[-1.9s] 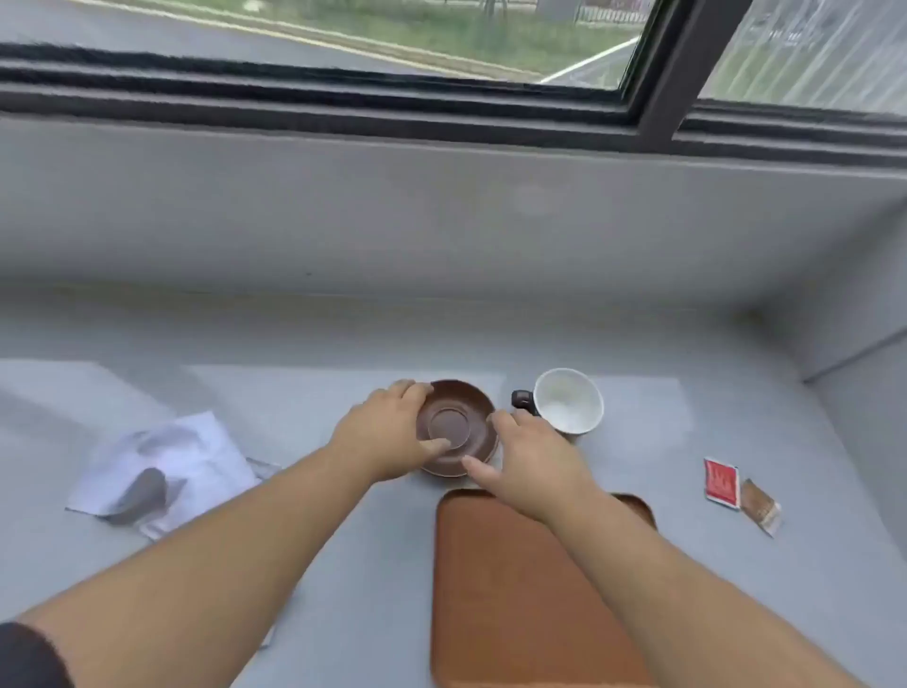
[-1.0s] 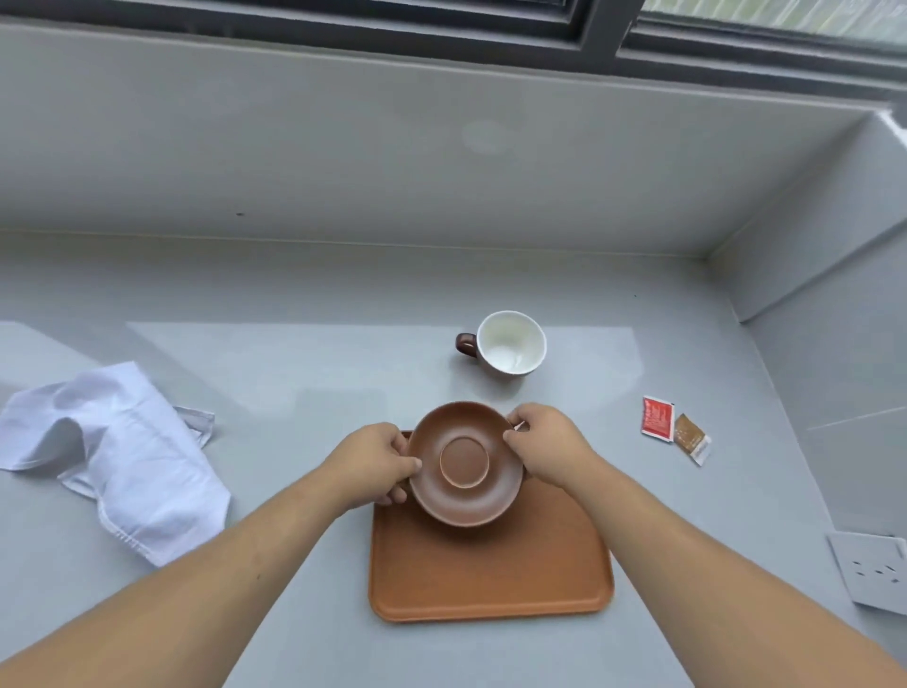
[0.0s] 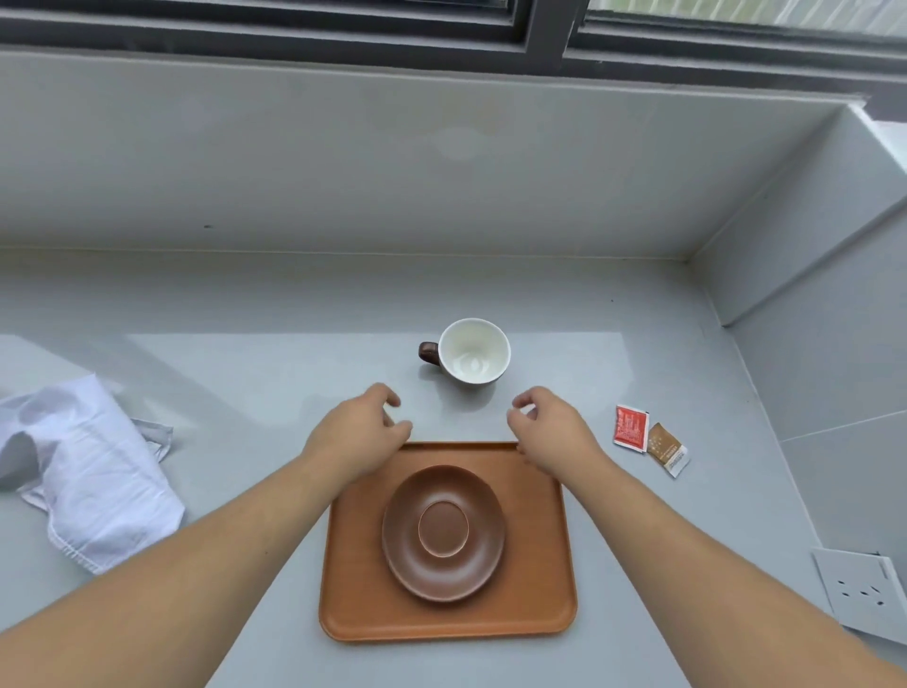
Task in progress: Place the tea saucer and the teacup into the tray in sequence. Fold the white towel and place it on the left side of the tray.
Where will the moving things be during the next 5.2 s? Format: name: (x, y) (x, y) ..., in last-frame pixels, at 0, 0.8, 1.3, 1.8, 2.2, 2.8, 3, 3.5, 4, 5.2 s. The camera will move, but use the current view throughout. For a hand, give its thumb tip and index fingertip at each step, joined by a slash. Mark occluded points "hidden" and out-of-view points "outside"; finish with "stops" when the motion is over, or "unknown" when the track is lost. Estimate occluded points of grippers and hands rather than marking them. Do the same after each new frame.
brown teacup with white interior: (473, 352) (462, 377) (447, 490) (444, 532) (444, 531) (435, 534) stops
white towel: (88, 465) (88, 465) (88, 465) (88, 465) (88, 465) (88, 465) (118, 464) (115, 438) (119, 412) (188, 426)
left hand: (406, 422)/(395, 406) (417, 380)/(417, 393) (395, 498)/(387, 518) (391, 540)/(384, 559) (391, 536)/(386, 552) (98, 512)/(83, 481) outside (36, 512)/(52, 438) outside outside
right hand: (513, 412)/(512, 410) (501, 382)/(495, 373) (485, 486)/(481, 478) (482, 525)/(481, 521) (482, 529)/(480, 515) (226, 492)/(240, 461) (67, 553)/(104, 499) (105, 488)/(98, 478) outside (296, 535)/(270, 547)

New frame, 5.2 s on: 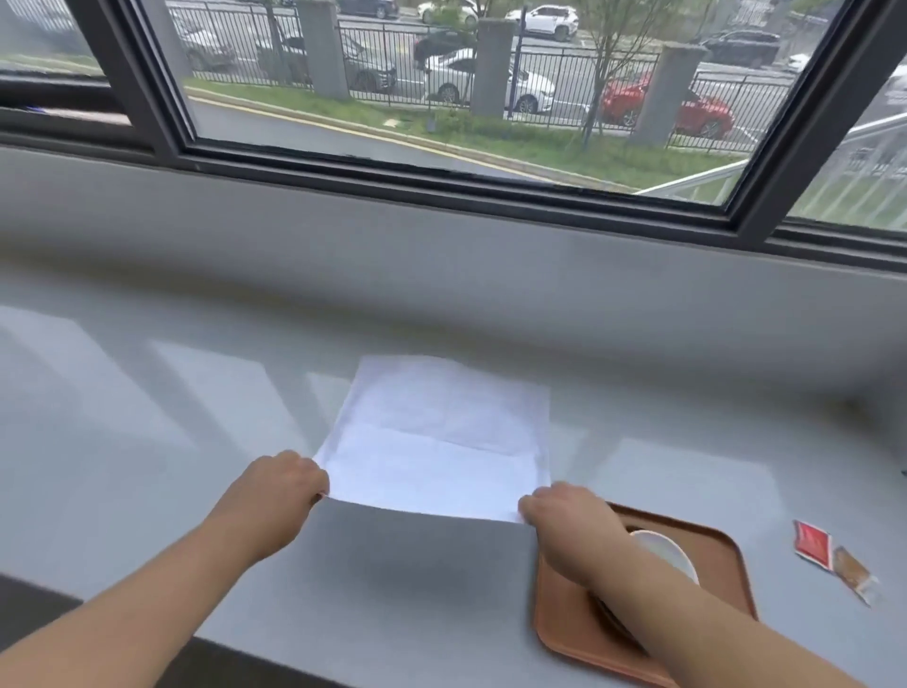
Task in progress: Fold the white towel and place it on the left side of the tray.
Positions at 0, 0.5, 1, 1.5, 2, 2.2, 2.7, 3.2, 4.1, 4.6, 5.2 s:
white towel: (439, 440) (407, 496) (410, 478) (411, 472) (411, 454) (415, 442) (412, 441) (409, 436) (404, 428) (474, 441) (492, 455)
left hand: (297, 491)/(311, 501) (289, 497)/(280, 510) (307, 414)/(302, 423) (329, 472)/(317, 448) (311, 452)/(305, 456) (329, 431)/(315, 428) (306, 415)/(289, 423) (305, 437)/(307, 443) (311, 386)/(299, 396) (470, 431)/(478, 418) (490, 445)/(504, 401)
right hand: (564, 524)/(541, 529) (529, 510)/(534, 519) (517, 416)/(519, 426) (480, 471)/(493, 460) (506, 455)/(512, 460) (512, 424)/(521, 428) (505, 409)/(513, 414) (505, 437)/(503, 441) (494, 412)/(506, 421) (485, 436)/(481, 438) (509, 449)/(506, 438)

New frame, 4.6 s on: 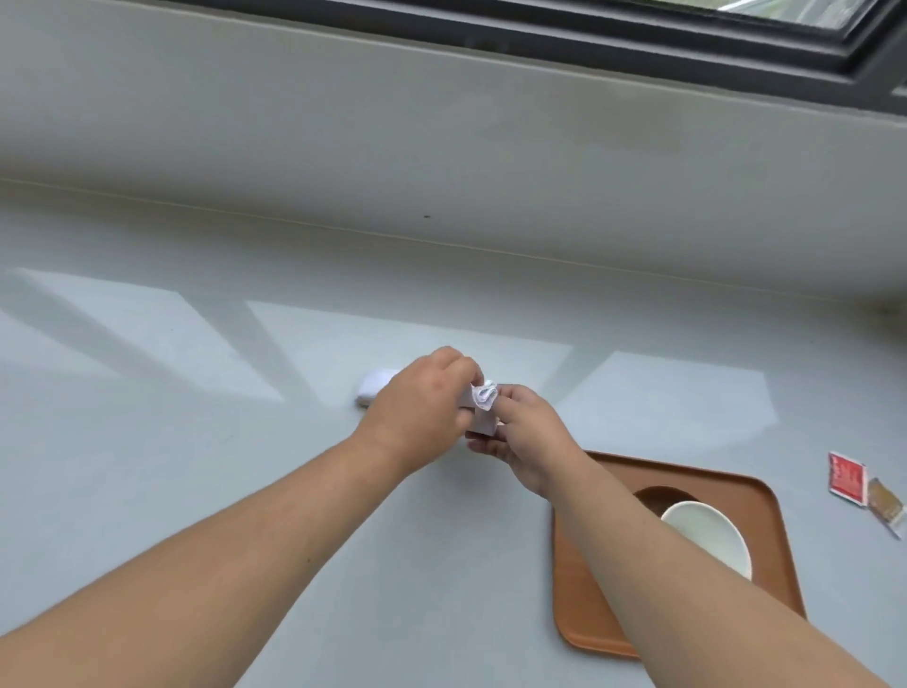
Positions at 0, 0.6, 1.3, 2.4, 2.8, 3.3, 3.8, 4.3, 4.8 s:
white towel: (461, 397) (497, 421) (623, 538) (592, 550) (598, 559) (595, 527) (589, 553) (589, 552) (584, 547)
left hand: (462, 403)/(471, 383) (492, 425)/(507, 360) (603, 556)/(588, 560) (572, 568)/(535, 578) (594, 604)/(534, 596) (588, 612)/(529, 608) (587, 612)/(527, 603) (593, 628)/(531, 605) (589, 624)/(531, 605)
right hand: (479, 402)/(474, 402) (513, 419)/(507, 401) (611, 444)/(601, 428) (574, 457)/(608, 443) (599, 508)/(593, 516) (585, 573)/(598, 575) (582, 479)/(580, 490) (580, 477)/(575, 489) (575, 477)/(571, 492)

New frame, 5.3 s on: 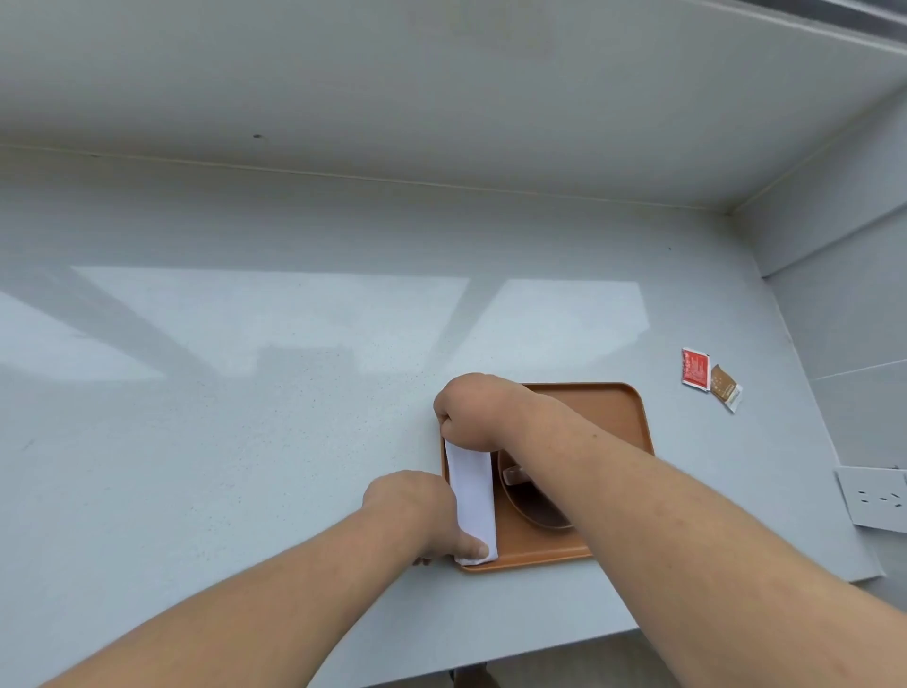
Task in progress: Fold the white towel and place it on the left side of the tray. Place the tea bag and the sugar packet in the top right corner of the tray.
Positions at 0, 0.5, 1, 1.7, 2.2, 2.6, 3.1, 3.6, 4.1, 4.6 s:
white towel: (471, 482) (574, 489) (744, 480) stops
red tea bag packet: (696, 369) (696, 369) (696, 369) (688, 357) (618, 373) (608, 392) (596, 407) stops
brown sugar packet: (726, 387) (726, 387) (729, 380) (734, 369) (655, 389) (636, 406) (624, 411) stops
left hand: (483, 549)/(424, 548) (483, 449)/(431, 473) (710, 369)/(691, 336) (689, 360)/(685, 345) (621, 361)/(613, 366) (613, 390)/(612, 364) (594, 399)/(580, 383) (606, 400)/(578, 376) stops
right hand: (460, 415)/(457, 429) (477, 395)/(473, 409) (738, 364)/(737, 346) (746, 378)/(744, 367) (664, 379)/(662, 378) (649, 394)/(645, 389) (632, 391)/(639, 388) (624, 402)/(644, 387) (617, 400)/(641, 379) (621, 393)/(641, 380)

